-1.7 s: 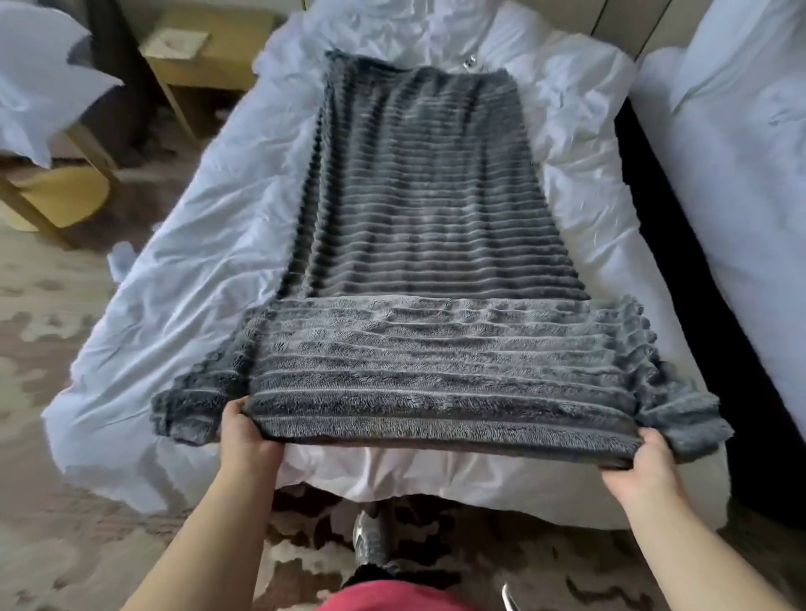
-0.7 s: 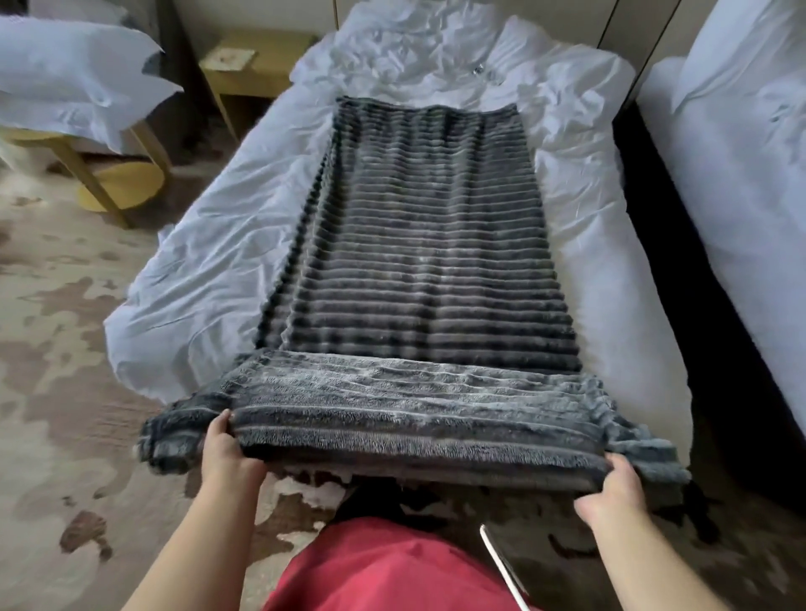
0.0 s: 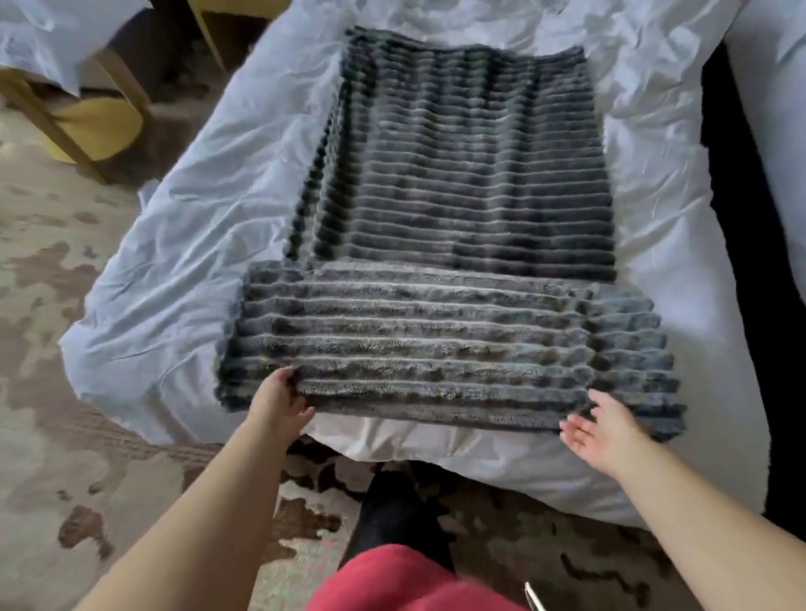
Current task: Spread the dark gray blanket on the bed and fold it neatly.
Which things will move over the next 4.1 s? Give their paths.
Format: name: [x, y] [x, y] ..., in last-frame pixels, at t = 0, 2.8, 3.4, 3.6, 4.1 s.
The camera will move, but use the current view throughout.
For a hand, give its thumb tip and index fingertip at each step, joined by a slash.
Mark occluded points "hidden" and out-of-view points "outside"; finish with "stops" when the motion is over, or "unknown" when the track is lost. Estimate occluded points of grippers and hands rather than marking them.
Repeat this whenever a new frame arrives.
dark gray ribbed blanket: [456, 246] [477, 330] [461, 250] [463, 249] [465, 243]
left hand: [297, 367]/[306, 371] [283, 386]/[288, 392] [325, 319]/[328, 318] [316, 350]/[318, 365] [319, 326]/[323, 338]
right hand: [584, 391]/[581, 411] [639, 430]/[639, 431] [560, 338]/[552, 339] [556, 378]/[545, 396] [564, 368]/[557, 363]

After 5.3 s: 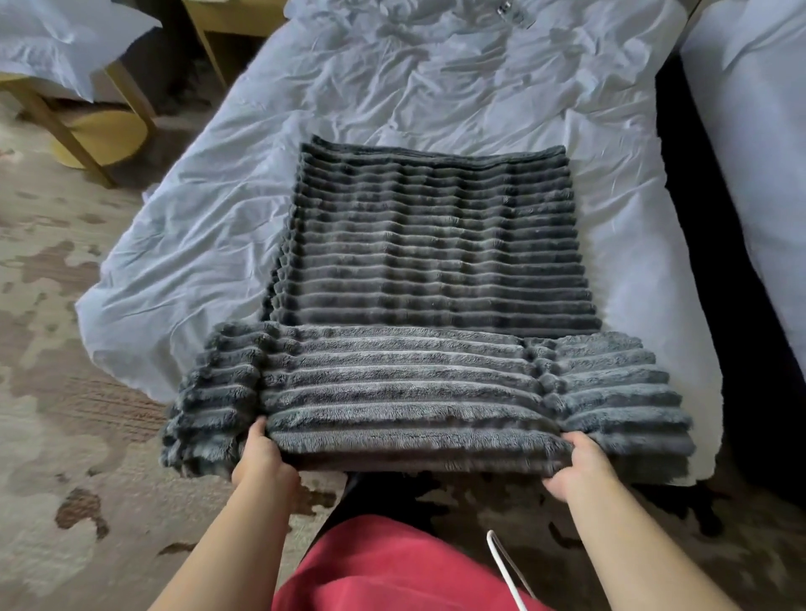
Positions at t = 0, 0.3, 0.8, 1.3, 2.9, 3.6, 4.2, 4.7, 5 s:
dark gray ribbed blanket: [431, 321] [429, 269] [417, 223] [427, 237] [417, 239] stops
left hand: [272, 413]/[286, 409] [269, 313]/[269, 346] [367, 243]/[358, 235] [386, 245]/[372, 233] [413, 224]/[401, 228] [386, 226]/[361, 233] [350, 248]/[361, 252] [329, 226]/[334, 224] [326, 249]/[333, 242]
right hand: [550, 431]/[543, 431] [547, 331]/[538, 341] [507, 254]/[505, 266] [463, 240]/[471, 230] [422, 176]/[423, 171] [513, 235]/[501, 226] [520, 272]/[541, 259] [558, 234]/[566, 238] [570, 268]/[569, 276]

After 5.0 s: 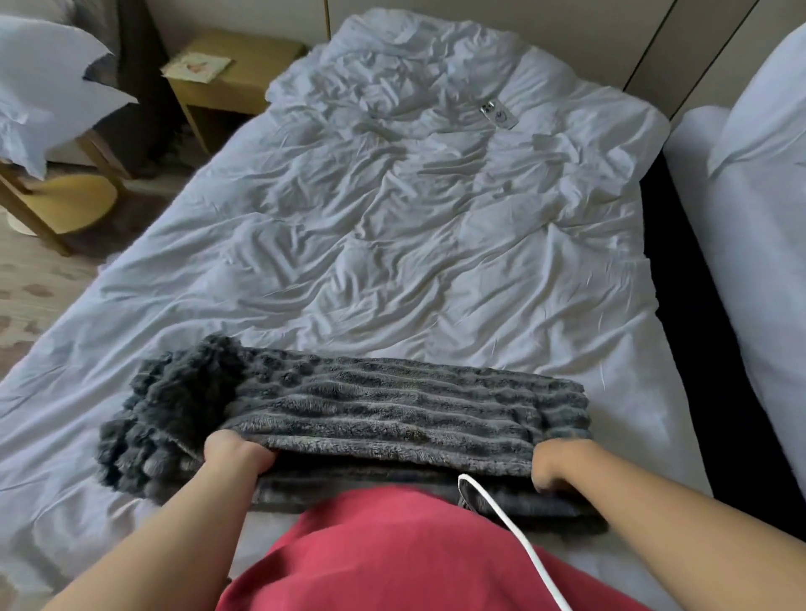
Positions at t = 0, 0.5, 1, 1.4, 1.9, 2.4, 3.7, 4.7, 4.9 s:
dark gray ribbed blanket: [359, 426] [332, 439] [332, 419] [333, 417] [342, 432] [380, 441] [362, 440] [286, 432] [300, 436]
left hand: [239, 433]/[257, 411] [226, 441]/[234, 442] [205, 331]/[196, 357] [160, 379]/[156, 401] [290, 379]/[277, 361] [292, 410]/[275, 385] [429, 491]/[430, 449] [389, 459]/[348, 424] [373, 458]/[352, 429]
right hand: [547, 479]/[547, 485] [336, 390]/[334, 386] [261, 435]/[241, 415] [332, 387]/[335, 362] [314, 396]/[325, 365] [482, 418]/[496, 392] [491, 460]/[492, 451] [395, 439]/[381, 430] [404, 418]/[403, 394]

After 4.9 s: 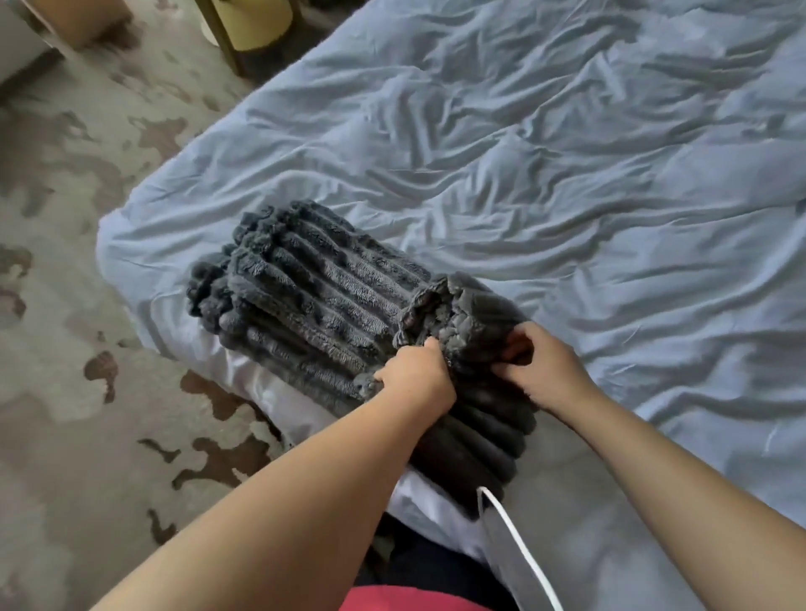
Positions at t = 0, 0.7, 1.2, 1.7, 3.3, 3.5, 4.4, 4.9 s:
dark gray ribbed blanket: [371, 334] [376, 348] [364, 329] [370, 331] [193, 256] [230, 275] [229, 264] [240, 275]
left hand: [437, 392]/[426, 350] [442, 390]/[415, 376] [456, 348]/[445, 332] [495, 379]/[469, 336] unknown
right hand: [488, 369]/[499, 343] [473, 321]/[472, 318] [469, 315]/[477, 313] [480, 321]/[513, 298] [166, 221]/[202, 200] [156, 240]/[189, 217] [182, 239]/[193, 224] [211, 212]/[205, 205]

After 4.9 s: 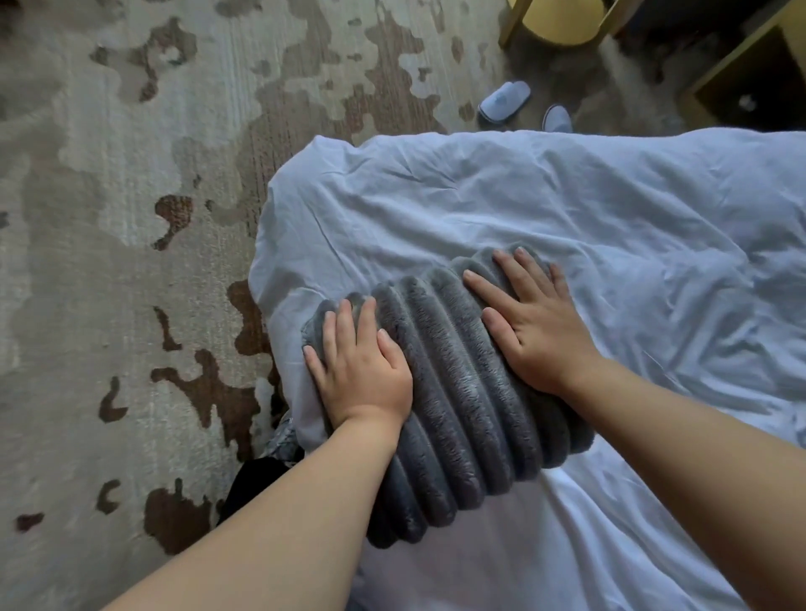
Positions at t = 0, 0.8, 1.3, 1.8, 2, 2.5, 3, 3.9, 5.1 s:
dark gray ribbed blanket: [447, 391] [419, 352] [420, 364] [441, 379] [450, 391] [434, 404] [450, 421] [431, 376] [439, 387]
left hand: [379, 331]/[367, 295] [365, 326]/[350, 308] [365, 326]/[352, 304] [390, 331]/[371, 287] [411, 360]/[342, 309] [418, 325]/[375, 261] [449, 383]/[448, 320] [417, 363]/[413, 321] [415, 314]/[404, 280]
right hand: [484, 307]/[468, 269] [451, 308]/[447, 282] [454, 305]/[455, 274] [525, 299]/[529, 292] [541, 307]/[520, 321] [545, 402]/[499, 420] [475, 391]/[514, 336] [445, 375]/[462, 335] [490, 328]/[501, 305]

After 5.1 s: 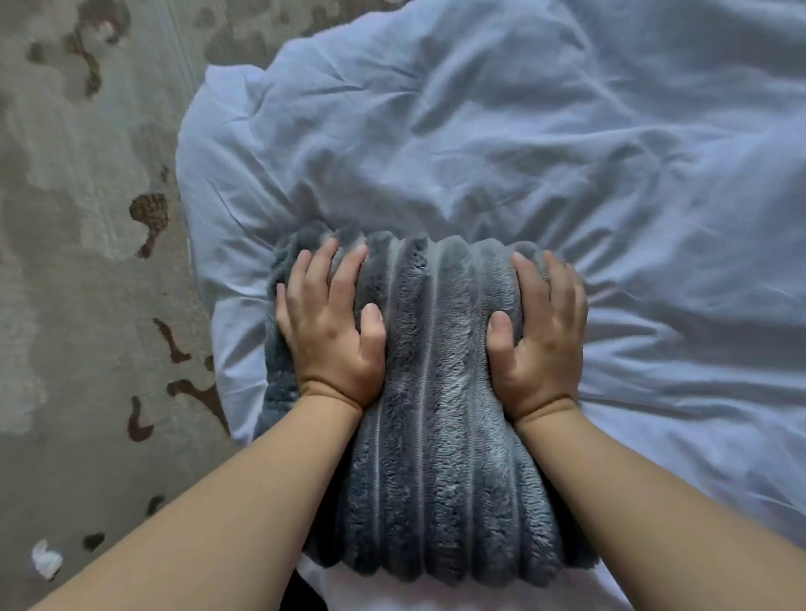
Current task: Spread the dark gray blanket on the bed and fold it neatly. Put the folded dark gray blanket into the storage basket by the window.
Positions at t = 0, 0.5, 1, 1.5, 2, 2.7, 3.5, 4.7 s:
dark gray ribbed blanket: [431, 403] [430, 375] [436, 442] [425, 409] [416, 397] [425, 565] hidden hidden
left hand: [375, 301]/[360, 249] [391, 276]/[371, 235] [298, 311]/[285, 217] [273, 361]/[253, 351] [284, 366]/[279, 342] [229, 442]/[267, 366] unknown
right hand: [497, 302]/[515, 259] [499, 282]/[516, 244] [661, 328]/[693, 275] [549, 429]/[571, 396] [524, 411]/[532, 384] [642, 543]/[559, 506] unknown

